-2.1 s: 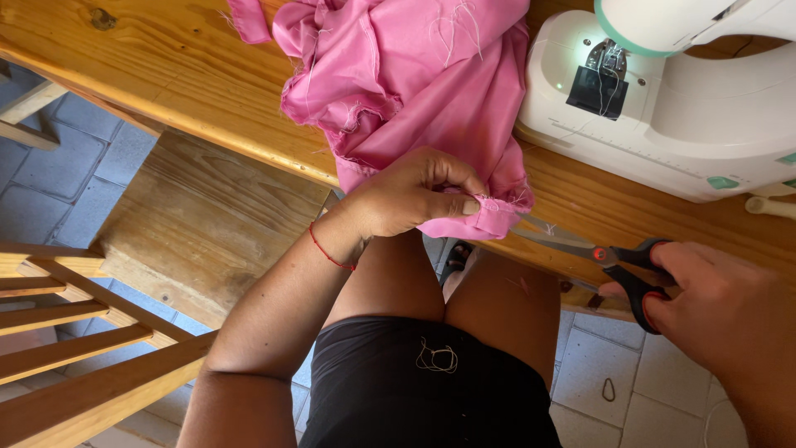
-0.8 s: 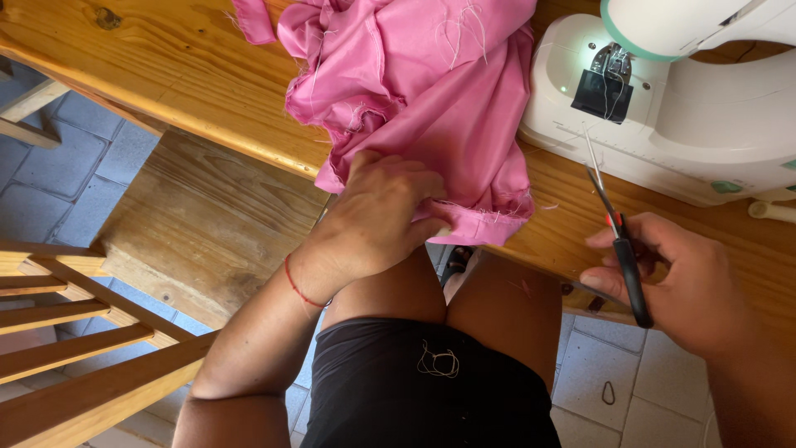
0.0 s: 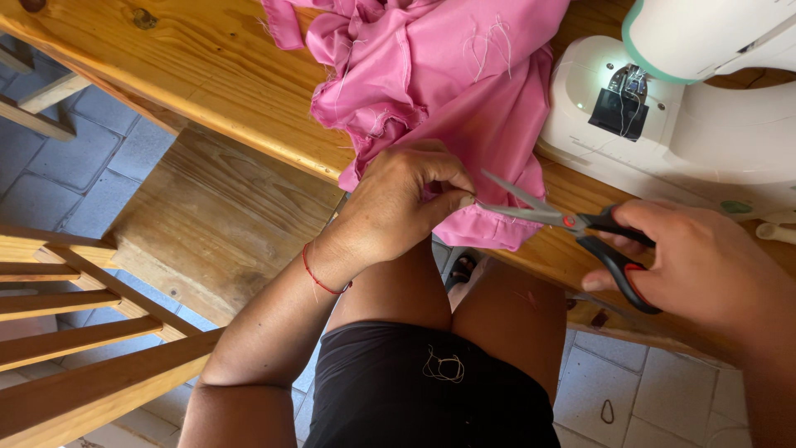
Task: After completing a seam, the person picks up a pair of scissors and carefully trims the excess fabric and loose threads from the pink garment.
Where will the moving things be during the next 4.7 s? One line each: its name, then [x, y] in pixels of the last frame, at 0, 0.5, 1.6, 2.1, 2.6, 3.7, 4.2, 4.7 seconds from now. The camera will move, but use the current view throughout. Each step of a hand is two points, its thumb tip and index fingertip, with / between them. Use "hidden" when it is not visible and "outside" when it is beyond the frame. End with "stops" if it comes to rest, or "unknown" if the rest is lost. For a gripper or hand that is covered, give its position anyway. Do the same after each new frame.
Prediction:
black and red handled scissors: [570, 221] [546, 232] [523, 219] [601, 191] [527, 142] [581, 187] [546, 185] [610, 161]
pink satin garment: [438, 106] [438, 102] [439, 101] [440, 102] [438, 57] [445, 117] [428, 107] [427, 107]
left hand: [472, 197]/[470, 203] [488, 193]/[487, 197] [481, 173]/[477, 183] [483, 185]/[460, 114] [468, 177]/[479, 189] [417, 153]/[414, 145] [469, 199]/[476, 89] [399, 143]/[397, 122]
right hand: [587, 289]/[613, 246] [569, 297]/[631, 270] [544, 281]/[599, 257] [587, 261]/[593, 228] [498, 196]/[515, 147] [587, 221]/[605, 211] [524, 218]/[547, 179] [545, 201]/[577, 174]

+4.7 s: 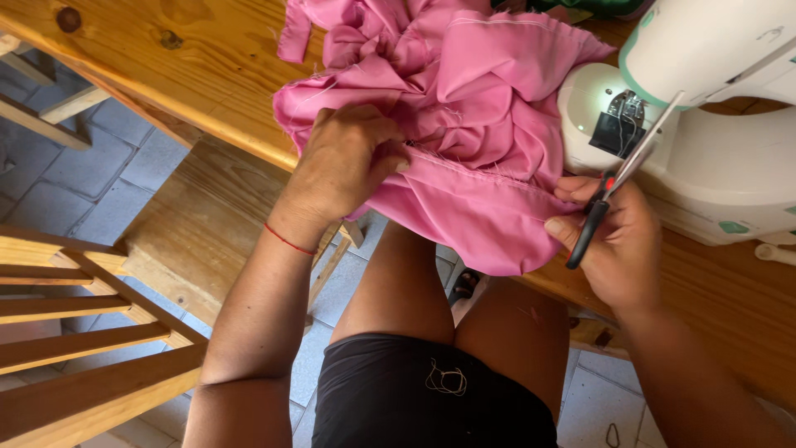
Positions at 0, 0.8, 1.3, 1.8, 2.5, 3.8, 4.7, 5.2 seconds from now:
black and red handled scissors: [609, 184] [580, 183] [555, 207] [559, 200] [565, 210] [588, 256] [581, 255] [574, 252]
pink satin garment: [435, 131] [441, 135] [449, 129] [442, 120] [444, 142] [444, 146] [450, 140] [450, 140]
left hand: [407, 163]/[406, 143] [438, 217]/[434, 188] [480, 216]/[489, 219] [492, 234]/[488, 215] [530, 259]/[524, 247] [526, 253]/[534, 253] [520, 248]/[528, 245] [523, 258]/[534, 235]
right hand: [547, 221]/[578, 196] [540, 214]/[549, 206] [518, 238]/[523, 201] [531, 248]/[543, 229] [531, 252]/[545, 228] [612, 302]/[650, 281] [595, 306]/[646, 284] [584, 302]/[626, 276]

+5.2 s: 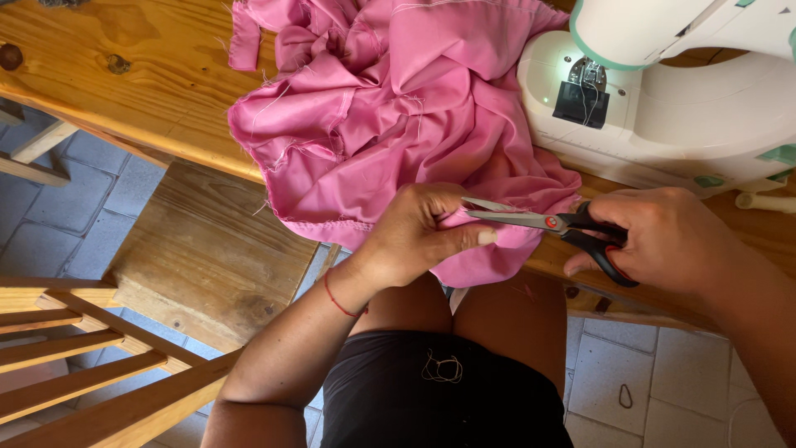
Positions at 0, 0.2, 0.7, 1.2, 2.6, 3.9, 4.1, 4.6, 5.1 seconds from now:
left hand: [495, 237]/[504, 212] [452, 240]/[453, 199] [455, 226]/[458, 210] [489, 229]/[487, 219] [435, 204]/[440, 211] [454, 233]/[452, 207] [466, 219]/[451, 209] [475, 223]/[477, 210] [474, 220]/[462, 231]
right hand: [567, 271]/[605, 239] [579, 275]/[620, 246] [578, 278]/[619, 252] [577, 285]/[626, 252] [576, 279]/[616, 249] [575, 280]/[615, 252] [574, 280]/[617, 252] [568, 281]/[609, 246] [565, 271]/[600, 236]

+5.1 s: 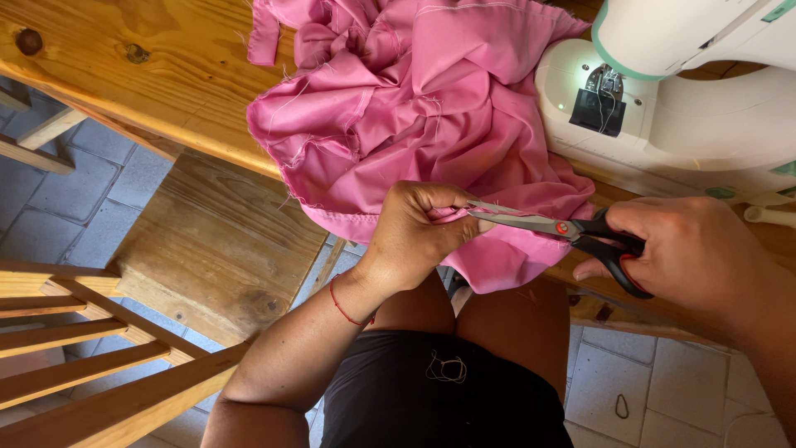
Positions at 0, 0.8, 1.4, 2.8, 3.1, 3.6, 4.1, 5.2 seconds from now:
black and red handled scissors: [562, 228] [563, 228] [557, 232] [549, 229] [548, 228] [626, 171] [592, 164] [745, 110]
pink satin garment: [418, 129] [416, 131] [417, 131] [415, 131] [415, 132] [395, 110] [394, 104] [410, 102]
left hand: [489, 222]/[477, 232] [464, 222]/[436, 212] [484, 226]/[482, 217] [483, 231]/[483, 216] [482, 228]/[481, 220] [301, 105]/[293, 95] [309, 109]/[303, 91] [280, 93]/[277, 78]
right hand: [576, 276]/[612, 243] [573, 283]/[630, 253] [570, 290]/[621, 253] [565, 287]/[610, 247] [566, 282]/[618, 249] [596, 236]/[604, 203] [549, 227]/[565, 201] [630, 180]/[629, 177]

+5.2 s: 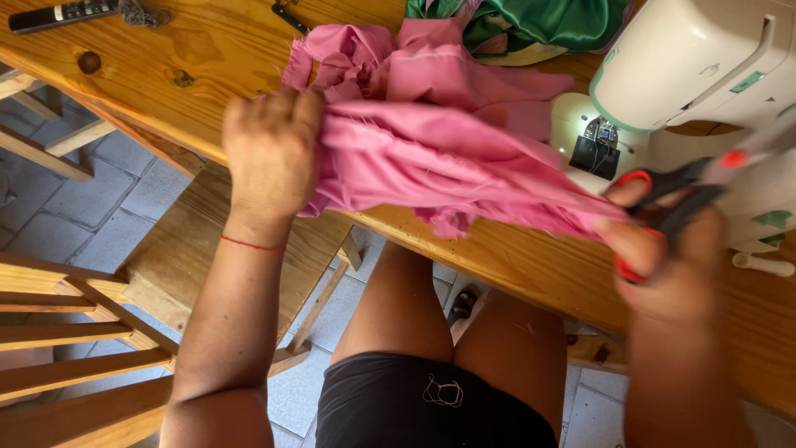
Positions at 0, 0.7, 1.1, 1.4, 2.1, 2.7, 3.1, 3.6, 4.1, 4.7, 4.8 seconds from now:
black and red handled scissors: [728, 163] [662, 218] [667, 227] [653, 230] [616, 231] [610, 255] [604, 260] [584, 254] stops
pink satin garment: [429, 137] [431, 172] [433, 169] [437, 160] [433, 160] [435, 161] [432, 162] stops
left hand: [314, 121]/[313, 108] [463, 171]/[465, 150] [472, 170]/[476, 172] [502, 209]/[508, 197] [540, 228]/[539, 206] [537, 239]/[538, 239] [534, 242]/[544, 238] [525, 248]/[535, 239] [528, 244]/[537, 232] [518, 230]/[480, 236] [514, 227]/[478, 235]
right hand: [627, 219]/[625, 216] [600, 259]/[615, 254] [608, 267]/[625, 261] [601, 271]/[618, 264] [585, 273]/[600, 263] [605, 313]/[638, 271] [610, 322]/[652, 286] [606, 288]/[647, 282] [589, 305]/[643, 283] [607, 279]/[649, 285] [604, 278]/[652, 286]

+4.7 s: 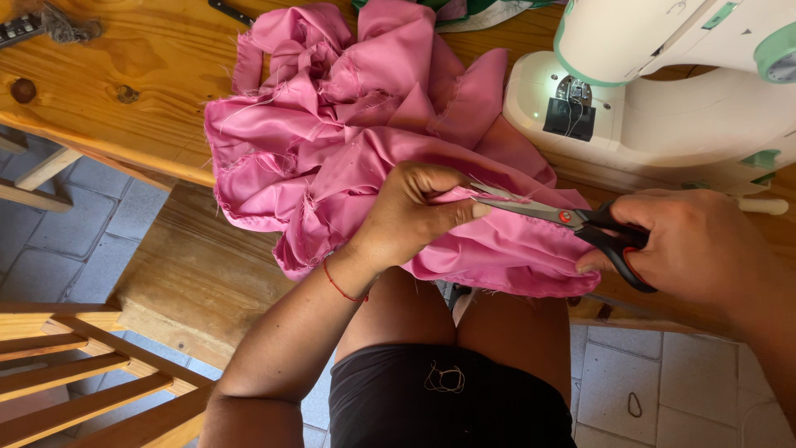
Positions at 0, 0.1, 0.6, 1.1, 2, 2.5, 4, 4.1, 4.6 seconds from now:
black and red handled scissors: [566, 217] [567, 217] [557, 217] [551, 217] [571, 220] [560, 221] [551, 217] [552, 217] [545, 217]
left hand: [492, 209]/[454, 221] [488, 207]/[452, 220] [490, 207]/[431, 214] [496, 217]/[507, 203] [483, 218]/[476, 205] [485, 216]/[462, 229] [469, 207]/[445, 220] [478, 208]/[443, 222] [474, 215]/[475, 205]
right hand: [594, 244]/[637, 245] [590, 244]/[640, 246] [573, 259]/[621, 245] [577, 255]/[613, 240] [585, 267]/[627, 249] [581, 254]/[638, 250] [581, 246]/[621, 244] [574, 254]/[621, 243] [559, 271]/[612, 236]

